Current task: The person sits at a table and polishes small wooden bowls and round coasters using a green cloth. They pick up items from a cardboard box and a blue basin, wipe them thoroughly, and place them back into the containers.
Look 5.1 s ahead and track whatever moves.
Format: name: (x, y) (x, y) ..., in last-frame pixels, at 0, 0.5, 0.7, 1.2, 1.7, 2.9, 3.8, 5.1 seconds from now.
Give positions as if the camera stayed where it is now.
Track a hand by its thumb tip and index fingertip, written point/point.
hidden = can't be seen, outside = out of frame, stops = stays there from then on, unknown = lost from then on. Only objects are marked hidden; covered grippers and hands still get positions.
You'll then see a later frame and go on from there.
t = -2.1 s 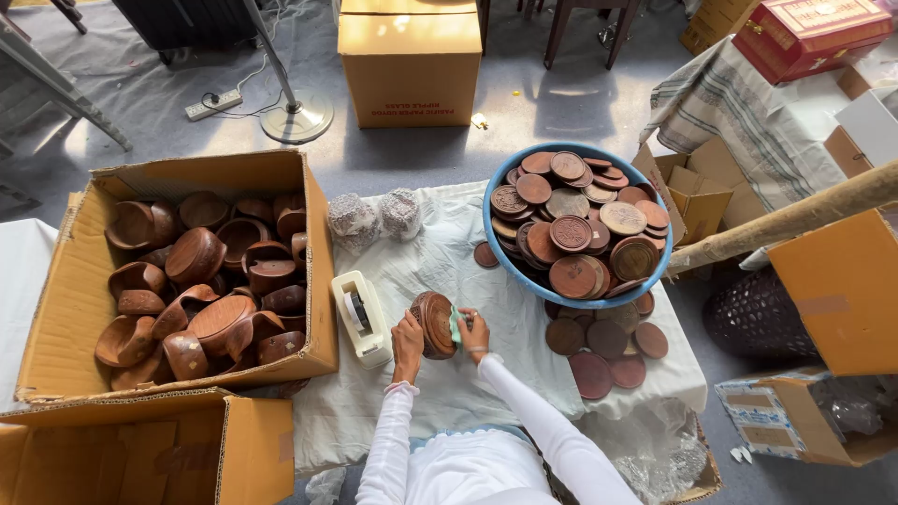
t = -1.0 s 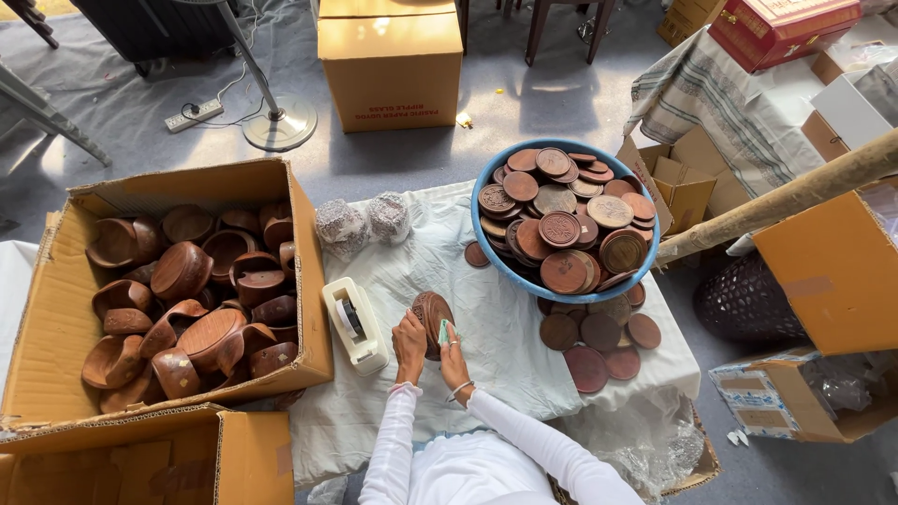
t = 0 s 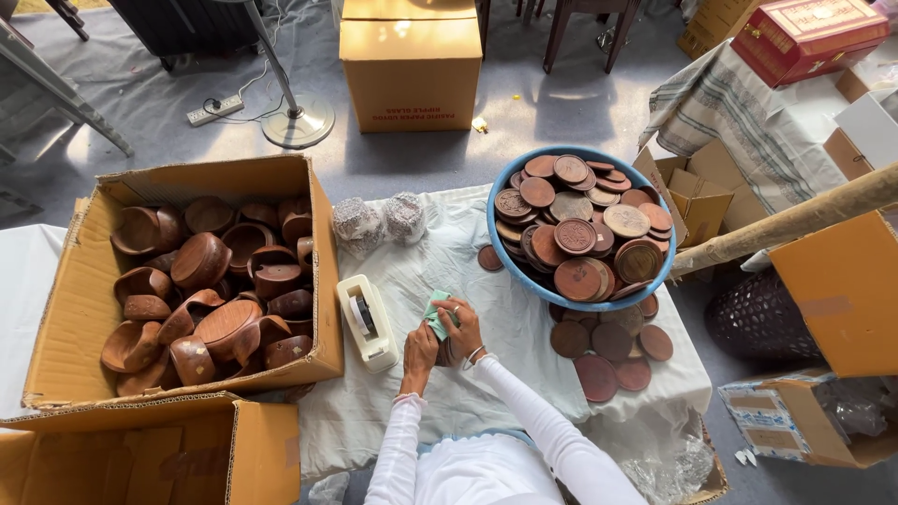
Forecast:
green cloth: (438, 313) (433, 320) (450, 302) (441, 313) (448, 297) (444, 307) (437, 311) (470, 328)
left hand: (429, 320)/(432, 325) (427, 325)/(429, 330) (429, 318)/(429, 329) (456, 341)/(433, 320) (443, 349)/(429, 327) (449, 344)/(433, 320) (443, 333)/(431, 320) (438, 350)/(434, 327)
right hand: (441, 310)/(436, 301) (432, 316)/(424, 312) (456, 294)/(454, 304) (444, 301)/(437, 295) (459, 291)/(455, 292) (439, 316)/(431, 307) (433, 327)/(425, 317) (479, 312)/(467, 313)

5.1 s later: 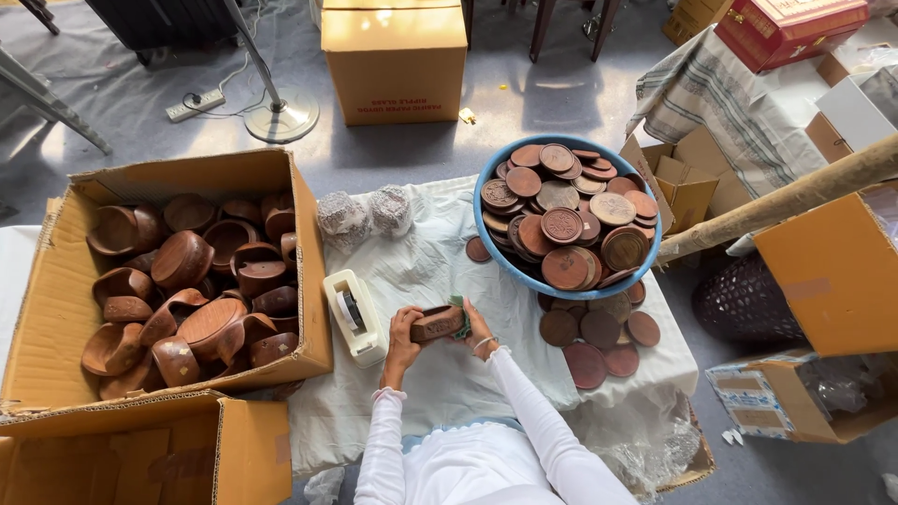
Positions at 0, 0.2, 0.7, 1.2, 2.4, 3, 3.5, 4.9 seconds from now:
carved wooden bowl: (436, 324) (434, 317) (414, 311) (419, 306) (423, 302) (419, 303) (424, 318) (420, 314)
green cloth: (459, 316) (460, 313) (440, 319) (434, 324) (431, 327) (428, 330) (442, 322) (431, 342)
left hand: (427, 339)/(422, 315) (419, 327)/(421, 297) (406, 314)/(381, 308) (415, 307)/(388, 291) (418, 308)/(392, 288) (422, 312)/(387, 290) (417, 308)/(403, 289) (415, 303)/(401, 288)
right hand: (468, 299)/(455, 301) (448, 311)/(456, 300) (451, 323)/(441, 302) (442, 339)/(430, 318) (438, 337)/(427, 324) (430, 333)/(425, 322) (453, 334)/(435, 325) (426, 362)/(424, 339)

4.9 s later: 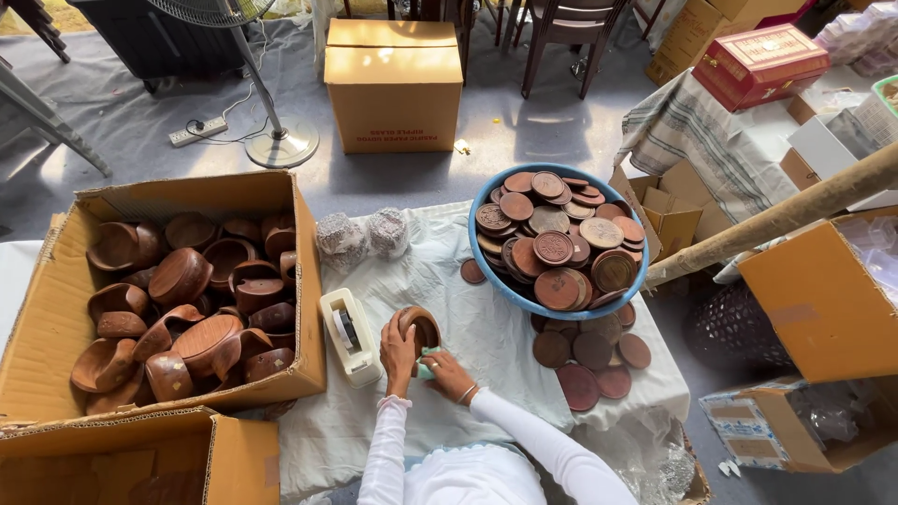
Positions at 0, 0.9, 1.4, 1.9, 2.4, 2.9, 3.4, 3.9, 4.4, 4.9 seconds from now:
right hand: (421, 383)/(420, 360) (444, 369)/(423, 356) (407, 366)/(406, 345) (435, 361)/(426, 354) (410, 376)/(410, 353) (414, 372)/(416, 351) (440, 373)/(430, 359) (422, 368)/(415, 351) (436, 374)/(420, 364) (431, 375)/(423, 363)

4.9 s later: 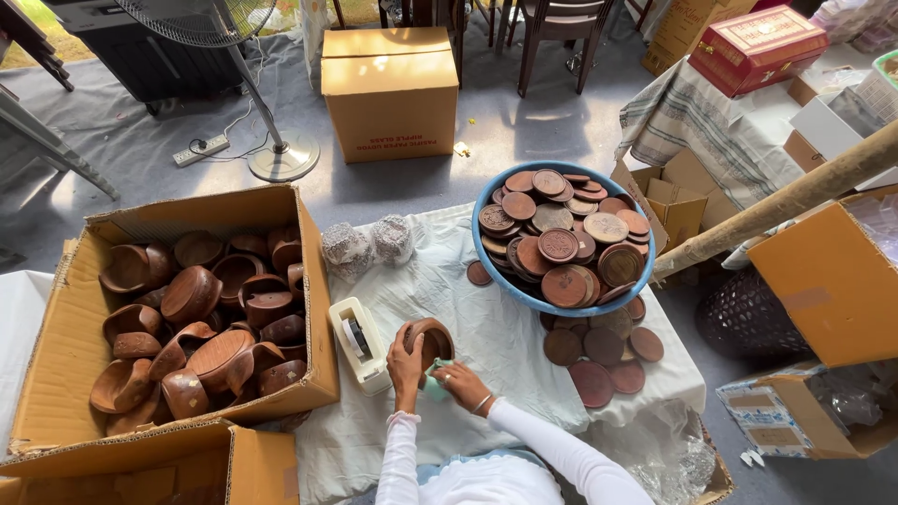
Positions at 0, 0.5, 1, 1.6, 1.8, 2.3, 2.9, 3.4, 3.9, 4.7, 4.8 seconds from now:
green cloth: (436, 379) (437, 375) (426, 369) (442, 370) (437, 373) (448, 366) (437, 372) (451, 338) (430, 363) (427, 348) (426, 346)
left hand: (420, 334)/(406, 321) (428, 349)/(401, 346) (421, 338)/(412, 324) (431, 332)/(424, 316) (431, 332)/(424, 316) (432, 345)/(405, 332) (426, 331)/(417, 314) (430, 333)/(426, 310) (424, 332)/(419, 310) stops
right hand: (441, 379)/(432, 368) (447, 379)/(433, 365) (424, 362)/(423, 349) (451, 378)/(434, 367) (426, 378)/(426, 359) (456, 371)/(442, 363) (430, 374)/(431, 358) (454, 350)/(443, 341) (431, 371)/(425, 354) (430, 363)/(421, 354) (427, 356)/(415, 343)

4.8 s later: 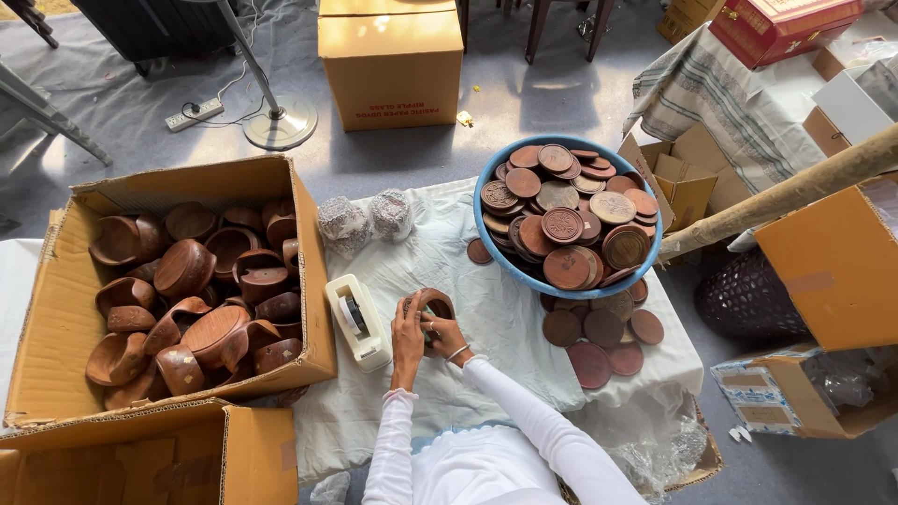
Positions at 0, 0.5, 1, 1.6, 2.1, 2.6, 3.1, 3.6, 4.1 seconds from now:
right hand: (428, 334)/(416, 321) (421, 331)/(428, 322) (422, 321)/(422, 312) (436, 329)/(437, 303) (432, 324)/(432, 304) (425, 329)/(425, 305) (423, 319)/(428, 306) (420, 336)/(419, 328) (420, 333)/(422, 317)

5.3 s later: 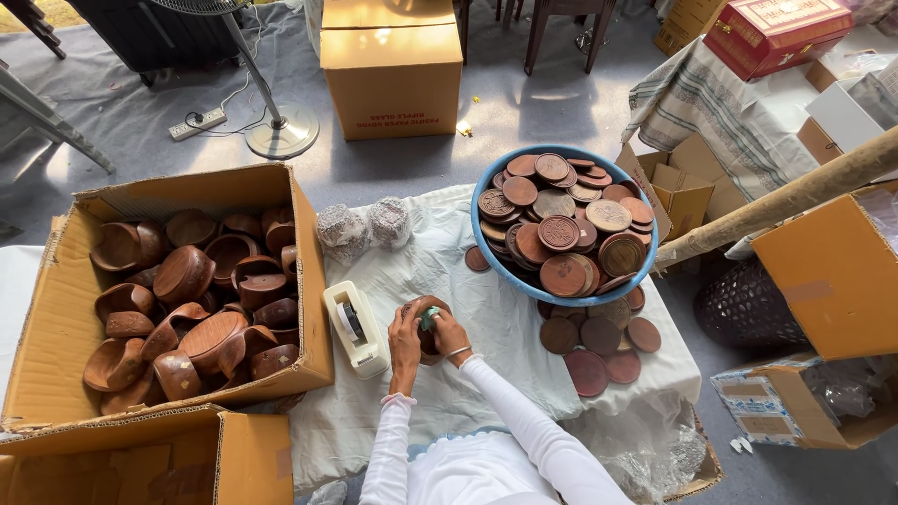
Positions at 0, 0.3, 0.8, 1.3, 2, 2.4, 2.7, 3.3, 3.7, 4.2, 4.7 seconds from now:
green cloth: (429, 318) (424, 332) (428, 330) (437, 327) (436, 332) (446, 316) (449, 310) (442, 320) (437, 331) (447, 316) (438, 328)
right hand: (430, 329)/(431, 319) (424, 333)/(421, 325) (422, 340)/(421, 321) (430, 345)/(438, 333) (437, 342)/(435, 333) (462, 295)/(440, 304) (444, 302)/(438, 302) (471, 295)/(445, 311) (437, 324)/(434, 340) (473, 298)/(436, 306) (467, 303)/(442, 322)

